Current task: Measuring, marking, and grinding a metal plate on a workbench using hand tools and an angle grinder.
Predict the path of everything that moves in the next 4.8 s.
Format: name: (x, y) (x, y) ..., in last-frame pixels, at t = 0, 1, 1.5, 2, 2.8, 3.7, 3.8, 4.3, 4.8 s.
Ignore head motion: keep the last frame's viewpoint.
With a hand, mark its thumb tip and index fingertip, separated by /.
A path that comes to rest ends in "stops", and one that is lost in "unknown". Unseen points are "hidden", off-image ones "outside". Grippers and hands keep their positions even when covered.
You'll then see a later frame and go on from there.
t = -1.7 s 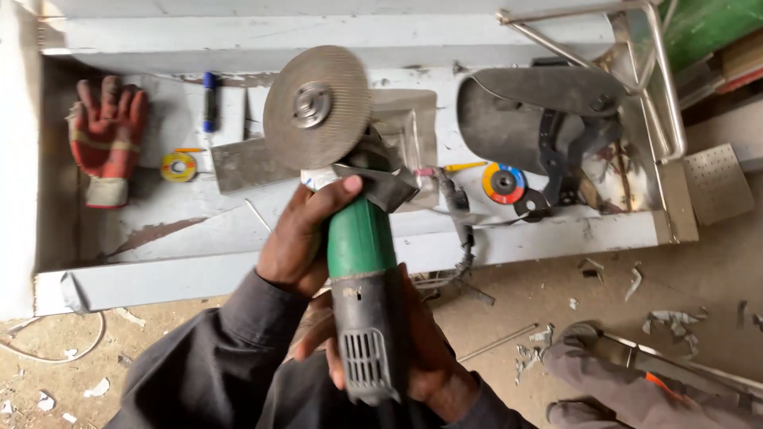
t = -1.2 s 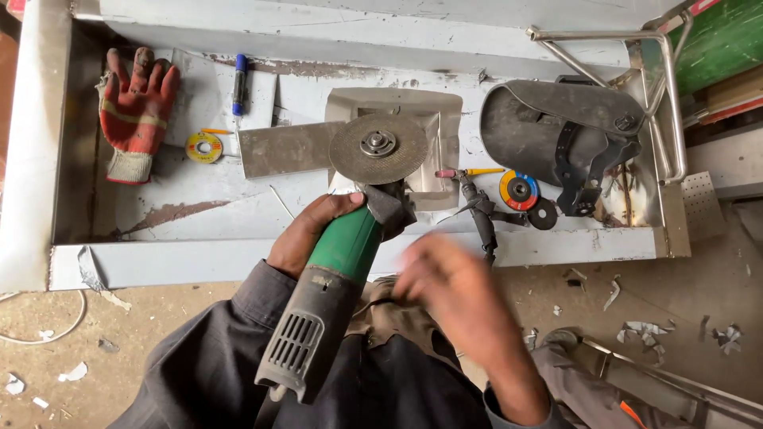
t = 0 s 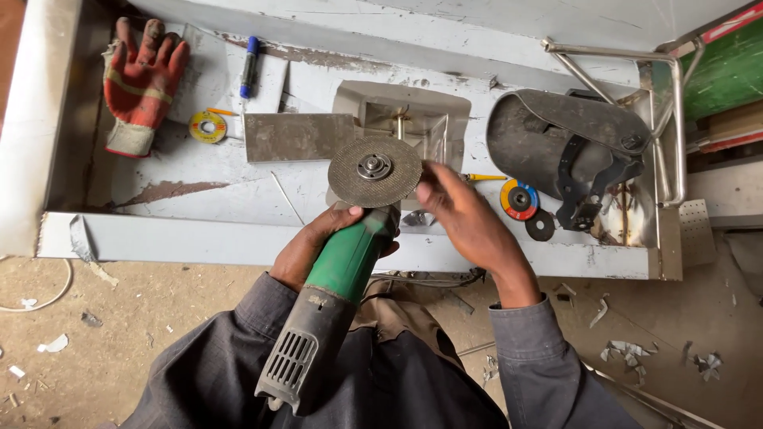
green angle grinder: (339, 280) (229, 235) (196, 186) (216, 180) (182, 174) stops
large thin cutting disc: (374, 172) (251, 148) (168, 136) (195, 134) (178, 135) stops
metal grinder lock nut: (374, 166) (252, 147) (168, 133) (195, 132) (179, 133) stops
red and white work glove: (142, 87) (142, 87) (142, 87) (142, 87) (141, 86) (286, 142) (282, 149) (312, 150) (313, 133)
strip of white protective film: hidden (466, 162) (546, 237) stops
left hand: (369, 208)/(383, 196) (262, 178)/(288, 167) (227, 166)/(221, 162) (236, 159)/(231, 173) (136, 140)/(115, 130) (221, 116)/(278, 144) (265, 146)/(272, 170) (281, 146)/(280, 124) (312, 149)/(324, 155)
right hand: (414, 191)/(414, 165) (543, 182)/(545, 159) (667, 279)/(667, 277) (559, 257)/(564, 252) (558, 247)/(559, 235) (259, 116)/(262, 114) (245, 102)/(242, 140) (300, 131)/(296, 96) (317, 135)/(301, 125)

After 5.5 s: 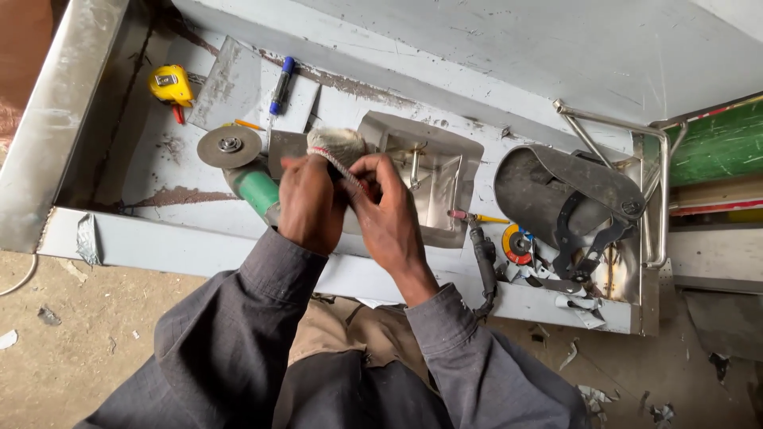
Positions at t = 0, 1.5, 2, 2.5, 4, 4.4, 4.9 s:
green angle grinder: (259, 191) (259, 191) (259, 191) (259, 191) (259, 191) (259, 191) (256, 206)
red and white work glove: (336, 153) (310, 159) (288, 134) (275, 152) (246, 136) (229, 145) (191, 219)
left hand: (333, 144)/(346, 149) (323, 140)/(325, 121) (302, 93)/(314, 73) (299, 119)/(312, 113) (208, 62)/(262, 33) (187, 78)/(217, 44) (185, 161)/(182, 162)
right hand: (343, 178)/(351, 171) (327, 217)/(329, 184) (324, 213)/(318, 185) (312, 232)/(298, 205) (286, 249)/(276, 229) (299, 281)/(307, 295) (286, 224)/(316, 201)

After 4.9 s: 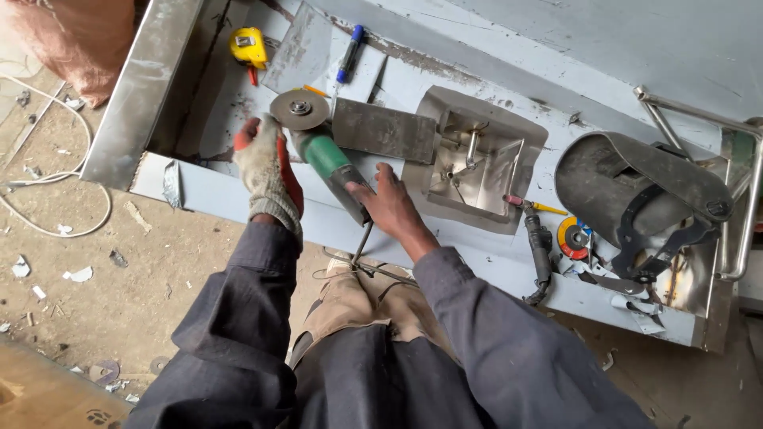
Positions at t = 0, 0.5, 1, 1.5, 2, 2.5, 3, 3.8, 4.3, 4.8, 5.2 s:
green angle grinder: (330, 163) (335, 173) (378, 246) (376, 296) (402, 308) (396, 291) (363, 288) (422, 291) (503, 302) (624, 316) (628, 323)
large thin cutting disc: (299, 108) (309, 94) (409, 137) (402, 183) (412, 200) (412, 188) (402, 188) (448, 193) (492, 220) (728, 286) (726, 261)
metal grinder lock nut: (299, 106) (310, 91) (401, 131) (403, 180) (423, 196) (429, 187) (442, 183) (490, 178) hidden hidden hidden
red and white work glove: (268, 170) (292, 176) (333, 229) (323, 268) (340, 277) (341, 264) (321, 260) (357, 260) (413, 268) (516, 280) (537, 299)
left hand: (272, 112)/(266, 115) (324, 146)/(294, 123) (372, 179)/(399, 164) (385, 221)/(400, 220) (401, 239)/(411, 196) (397, 231)/(411, 192) (350, 179)/(363, 166) (403, 228)/(427, 207) (453, 257)/(473, 241) (548, 264)/(564, 265) (583, 252)/(585, 250)
right hand: (353, 185)/(380, 168) (332, 204)/(358, 171) (445, 143)/(437, 113) (476, 126)/(482, 94) (440, 173)/(397, 154) (456, 175)/(408, 154) (466, 176)/(428, 158) (473, 182)/(473, 152) (525, 211)/(520, 200) (713, 308)/(712, 313) (659, 283)/(658, 279)

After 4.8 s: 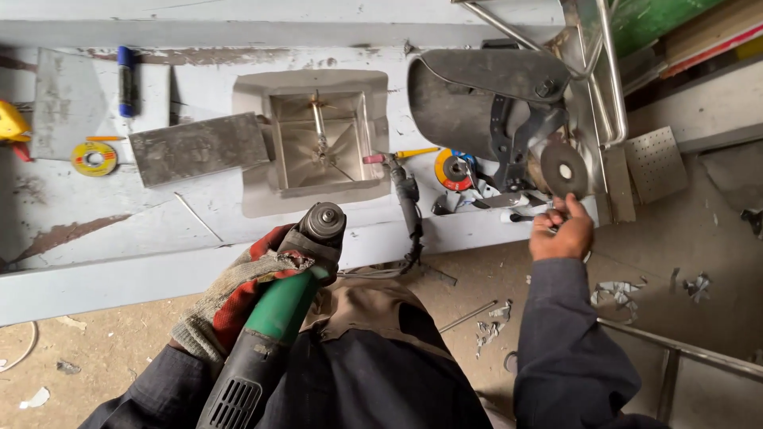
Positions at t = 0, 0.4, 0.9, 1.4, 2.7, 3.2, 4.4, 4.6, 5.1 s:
green angle grinder: (274, 316) (355, 298) (347, 322) (390, 292) (49, 373) (66, 360) (85, 346) (66, 353) (94, 352)
large thin cutting disc: (564, 170) (572, 139) (572, 139) (572, 139) hidden hidden hidden hidden hidden
small dark grinding disc: hidden hidden hidden hidden (149, 232) (131, 231) (148, 223) (131, 230) (157, 231)
metal grinder lock nut: hidden hidden hidden hidden hidden hidden (121, 225) (120, 229) (159, 226)
red and white work glove: (232, 296) (318, 288) (311, 319) (354, 279) outside (16, 333) (33, 321) (11, 327) (39, 327)
strip of white protective film: (498, 200) (498, 200) (498, 200) (559, 154) (422, 143) stops
left hand: (262, 262)/(319, 243) (362, 212)/(393, 199) (337, 211)/(353, 198) (387, 242)/(386, 208) (24, 336)/(90, 271) (17, 331)/(125, 260) (27, 321)/(141, 253) (7, 330)/(137, 259) (35, 324)/(161, 263)
right hand: (566, 196)/(566, 202) (540, 182)/(535, 179) (490, 196)/(496, 186) (576, 157)/(575, 159) (166, 214)/(188, 220) (179, 210)/(205, 213) (126, 225)/(142, 219) (126, 234)/(120, 223) (121, 222)/(124, 194)

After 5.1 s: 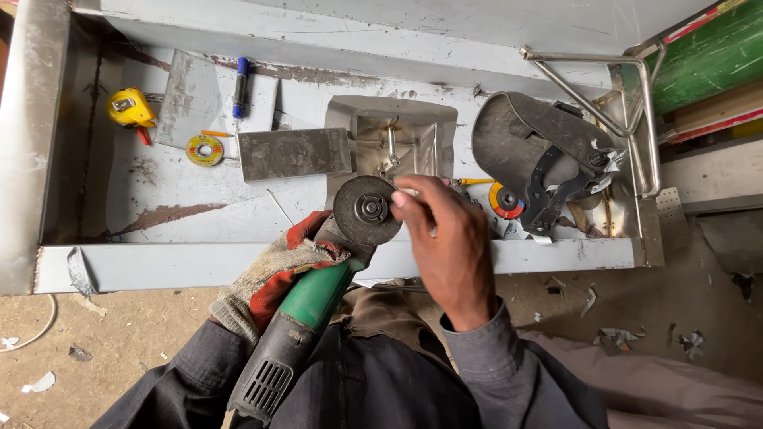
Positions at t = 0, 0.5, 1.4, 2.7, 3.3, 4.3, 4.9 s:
green angle grinder: (310, 304) (311, 306) (298, 301) (317, 312) (321, 310) (316, 298) (314, 274)
small dark grinding disc: (368, 211) (366, 213) (348, 202) (377, 222) (368, 226) (344, 203) (328, 171)
metal grinder lock nut: (371, 207) (373, 211) (351, 201) (379, 217) hidden hidden hidden
red and white work glove: (272, 276) (273, 278) (263, 275) (285, 280) (288, 275) (279, 272) (265, 259)
left hand: (291, 271)/(347, 240) (304, 273)/(349, 241) (326, 274)/(344, 237) (322, 275)/(331, 247) (338, 253)/(355, 229) (314, 210)/(328, 189) (300, 209)/(308, 182)
right hand: (397, 197)/(393, 177) (387, 210)/(382, 181) (356, 222)/(377, 184) (324, 198)/(307, 215) (349, 213)/(342, 202) (328, 196)/(329, 202) (307, 161)/(309, 167)

